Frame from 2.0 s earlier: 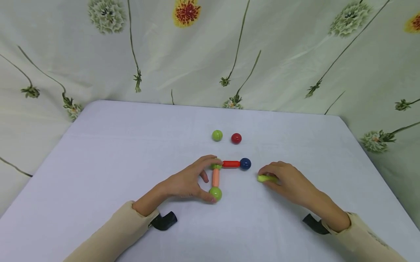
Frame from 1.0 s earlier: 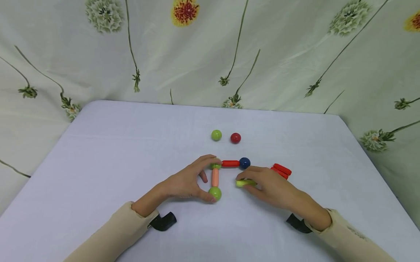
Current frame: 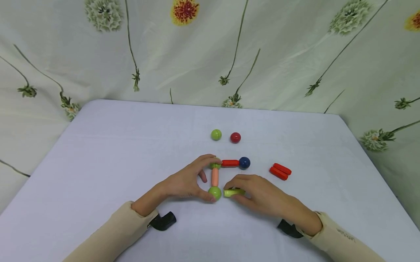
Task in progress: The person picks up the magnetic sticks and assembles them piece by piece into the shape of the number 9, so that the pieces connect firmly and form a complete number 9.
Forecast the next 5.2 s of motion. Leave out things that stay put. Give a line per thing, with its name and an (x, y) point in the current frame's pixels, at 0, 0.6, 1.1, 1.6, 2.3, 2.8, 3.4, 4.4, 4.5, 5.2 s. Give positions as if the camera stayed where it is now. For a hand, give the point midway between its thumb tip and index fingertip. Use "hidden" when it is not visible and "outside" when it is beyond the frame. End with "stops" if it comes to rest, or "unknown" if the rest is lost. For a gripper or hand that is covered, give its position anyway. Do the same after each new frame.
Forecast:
red magnetic ball: (236, 138) (236, 138) (236, 138) (236, 138) (236, 138) (236, 138) (235, 138) (243, 143) (246, 146) (251, 177)
left hand: (211, 180) (211, 180) (211, 182) (211, 194) stops
right hand: (220, 195) (218, 196) (221, 196) (222, 193) (229, 170) (231, 142) (225, 138) (232, 145) (233, 149) (241, 179)

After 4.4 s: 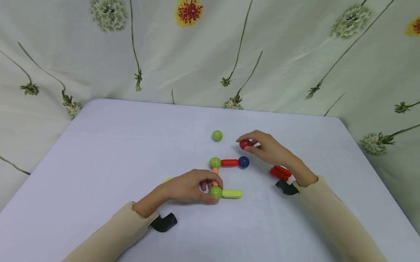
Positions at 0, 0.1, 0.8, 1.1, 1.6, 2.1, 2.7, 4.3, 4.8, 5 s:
red magnetic ball: (245, 144) (247, 147) (253, 177) (251, 185) (249, 190) stops
red magnetic stick: (283, 170) (283, 170) (283, 170) (283, 170) (283, 170) (283, 170) (283, 170) (279, 160) (271, 158) (262, 163)
right hand: (233, 146) (235, 150) (242, 179) (241, 187) (237, 192) (240, 188) (254, 173) (266, 158) (259, 155) (252, 158)

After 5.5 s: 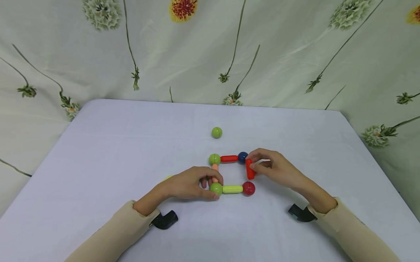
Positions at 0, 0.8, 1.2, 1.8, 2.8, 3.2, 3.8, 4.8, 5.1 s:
red magnetic stick: (278, 170) (278, 170) (278, 170) (278, 170) (278, 170) (278, 170) (278, 170) (274, 172) (269, 175)
right hand: (241, 163) (239, 161) (239, 163) (237, 164) (237, 167) (245, 164) (264, 167) (262, 169) (259, 171)

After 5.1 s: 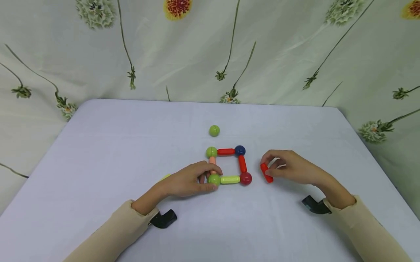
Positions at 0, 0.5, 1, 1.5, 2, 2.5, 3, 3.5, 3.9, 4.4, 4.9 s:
red magnetic stick: (266, 172) (258, 185) (254, 191) (252, 194) (251, 194) (249, 194) stops
left hand: (211, 182) (211, 182) (211, 182) (211, 182) (211, 182) (211, 180) (210, 176) (211, 175) (204, 168) (199, 134) (209, 129)
right hand: (256, 169) (248, 180) (243, 186) (240, 182) (240, 183) (239, 179) (240, 163) (234, 160) stops

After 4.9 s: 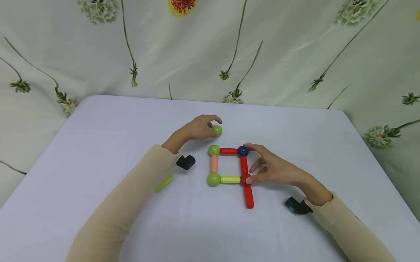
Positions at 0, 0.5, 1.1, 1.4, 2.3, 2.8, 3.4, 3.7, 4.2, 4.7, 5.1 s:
green magnetic ball: (217, 131) (217, 131) (219, 132) (226, 154) (240, 216) (245, 222) (248, 220) (251, 216) stops
left hand: (211, 129) (210, 131) (213, 135) (220, 156) (235, 216) (244, 219) (246, 216) stops

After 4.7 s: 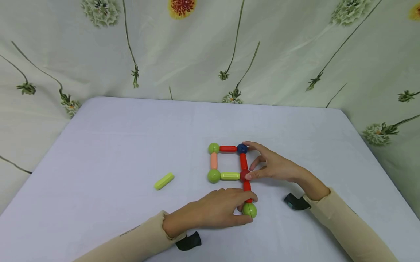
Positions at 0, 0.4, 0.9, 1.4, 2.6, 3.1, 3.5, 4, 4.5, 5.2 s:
magnetic stick and ball assembly: (224, 149) (224, 149) (223, 149) (224, 149) (221, 143) (223, 139) (224, 138) (224, 137) (224, 137) hidden
yellow-green magnetic stick: (230, 176) (230, 176) (230, 176) (230, 176) (231, 168) (231, 165) stops
red magnetic ball: (245, 176) (245, 176) (245, 176) (245, 176) (246, 165) (246, 165) stops
red magnetic stick: (243, 162) (243, 162) (243, 162) (243, 162) (241, 152) (242, 151) stops
red magnetic stick: (247, 191) (247, 191) (247, 191) (247, 191) (250, 180) (248, 178) (246, 177) stops
green magnetic ball: (249, 211) (249, 211) (249, 211) (249, 211) (254, 196) (250, 194) (247, 193) stops
yellow-green magnetic stick: (164, 181) (164, 181) (164, 181) hidden (167, 180) (193, 190) (213, 189) (229, 192) stops
left hand: (245, 211) (245, 211) (230, 200) (185, 184) (161, 180) (188, 191) (207, 190) (222, 193) stops

